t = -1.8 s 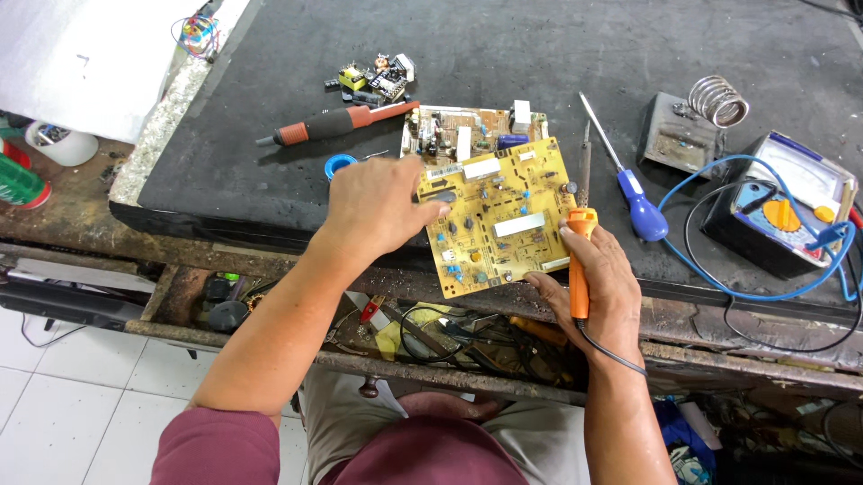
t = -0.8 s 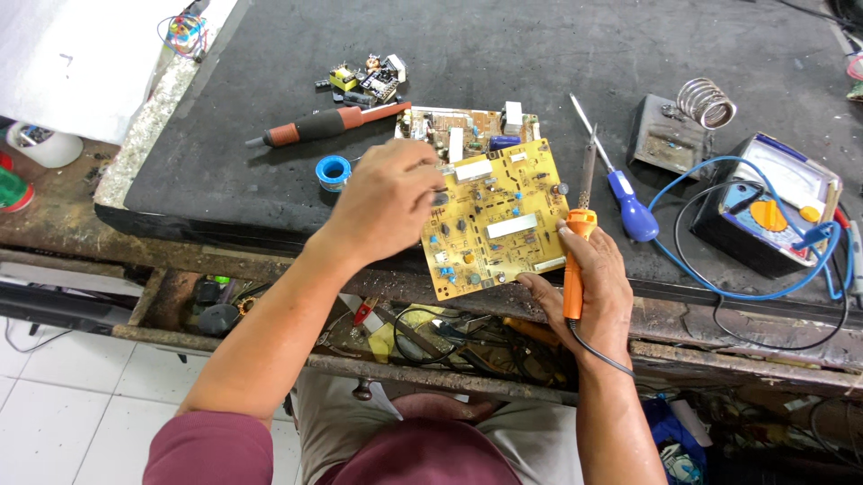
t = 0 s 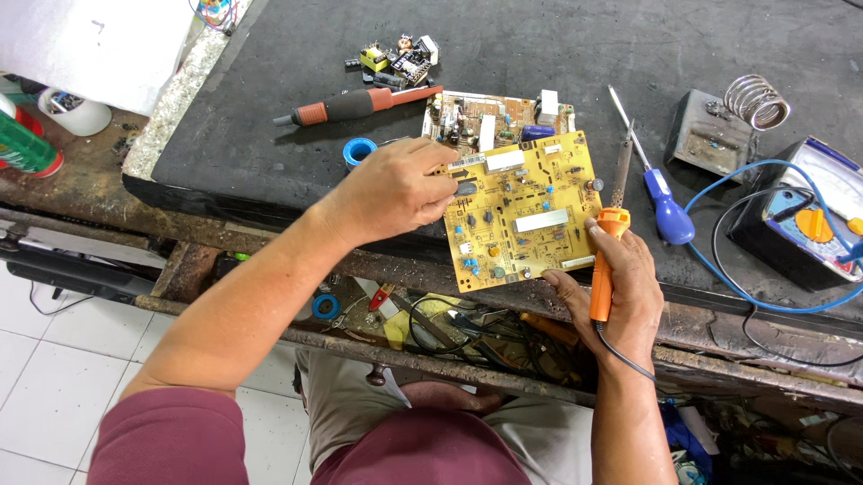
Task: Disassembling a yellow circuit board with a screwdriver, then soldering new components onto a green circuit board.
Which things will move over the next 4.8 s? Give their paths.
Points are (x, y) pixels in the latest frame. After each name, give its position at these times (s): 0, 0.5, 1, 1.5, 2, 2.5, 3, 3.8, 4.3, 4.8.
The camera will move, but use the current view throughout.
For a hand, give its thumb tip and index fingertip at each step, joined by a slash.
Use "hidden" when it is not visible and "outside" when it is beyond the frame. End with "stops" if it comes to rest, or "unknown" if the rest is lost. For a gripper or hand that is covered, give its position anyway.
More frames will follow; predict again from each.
left hand: (450, 190)/(450, 192) (453, 243)/(460, 230) (458, 242)/(456, 234) (471, 264)/(470, 212) (488, 258)/(497, 198) (465, 268)/(487, 256) (454, 280)/(461, 278) (468, 267)/(471, 262) stops

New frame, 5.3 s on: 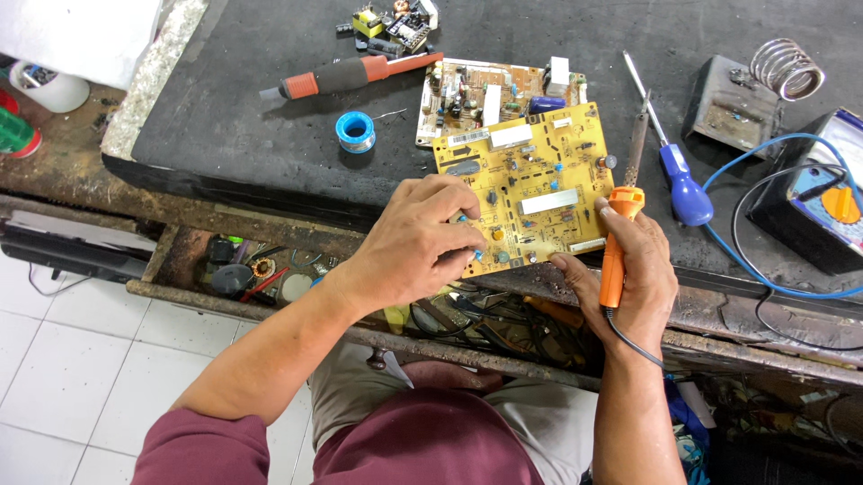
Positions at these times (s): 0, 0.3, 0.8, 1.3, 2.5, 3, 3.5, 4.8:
left hand: (469, 253)/(473, 248) (487, 261)/(479, 251) (471, 254)/(472, 252) (492, 271)/(486, 258) (533, 256)/(524, 254) (440, 212)/(452, 213) (453, 225)/(457, 217) (483, 247)/(482, 247)

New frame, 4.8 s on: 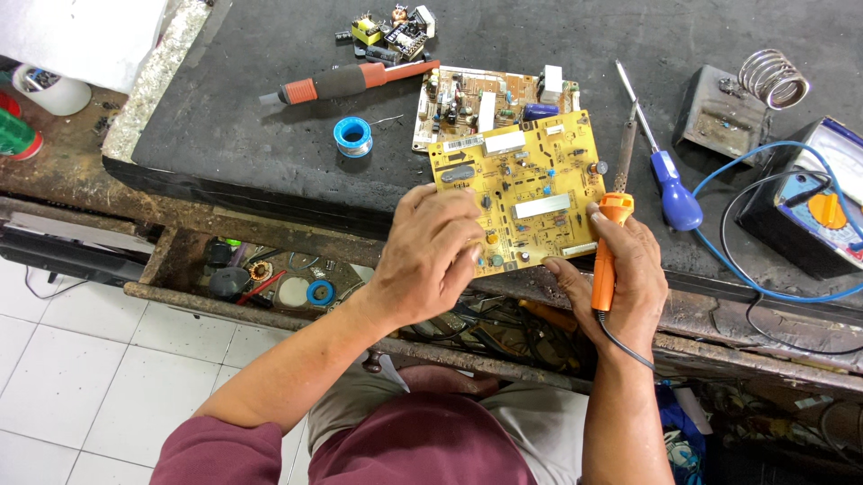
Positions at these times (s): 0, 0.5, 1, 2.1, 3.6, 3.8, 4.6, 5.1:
yellow circuit board with green underside: (519, 197) (522, 198) (533, 192) (567, 131) (555, 147) stops
orange-handled soldering iron: (612, 220) (615, 223) (651, 218) (616, 190) (590, 241) (583, 246) (574, 260) (578, 257)
left hand: (476, 250)/(476, 250) (495, 242)/(491, 235) (499, 275)/(504, 248) (525, 162)/(524, 150) (469, 172)/(483, 137) (467, 174)/(483, 138) (468, 218)/(491, 130) (474, 217)/(494, 131)
right hand: (547, 258)/(596, 217) (550, 257)/(600, 217) (573, 250)/(637, 209) (559, 228)/(600, 185) (582, 254)/(607, 239) (567, 269)/(590, 249) (560, 278)/(579, 262) (564, 276)/(585, 258)

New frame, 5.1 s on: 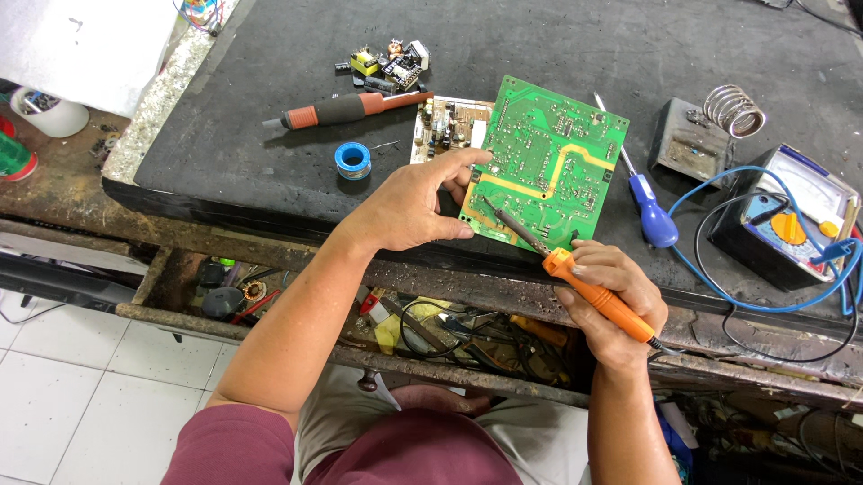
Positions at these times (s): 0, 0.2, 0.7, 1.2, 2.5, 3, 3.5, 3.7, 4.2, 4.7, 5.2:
blue solder wire spool: (352, 160) (352, 160) (352, 160) hidden (450, 229) stops
left hand: (470, 236)/(489, 157) (470, 235)/(490, 160) (389, 163)/(374, 115) (400, 168)/(402, 178) (467, 213)/(453, 225) (471, 210)/(460, 220) stops
right hand: (557, 290)/(575, 273) (553, 293)/(571, 276) (554, 301)/(565, 280) (559, 301)/(579, 270) (571, 306)/(588, 280) (559, 309)/(576, 284) stops

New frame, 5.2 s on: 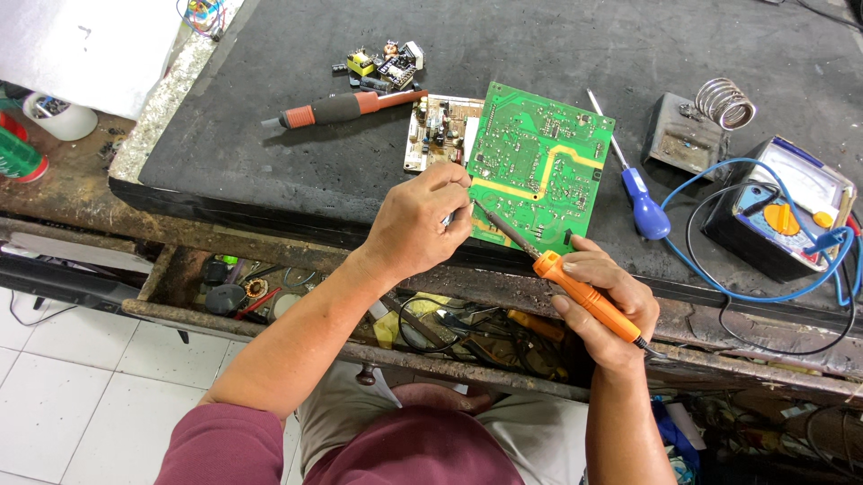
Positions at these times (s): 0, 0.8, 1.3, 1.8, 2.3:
right hand: (552, 300)/(568, 274) (556, 298)/(571, 273) (569, 290)/(579, 269) stops

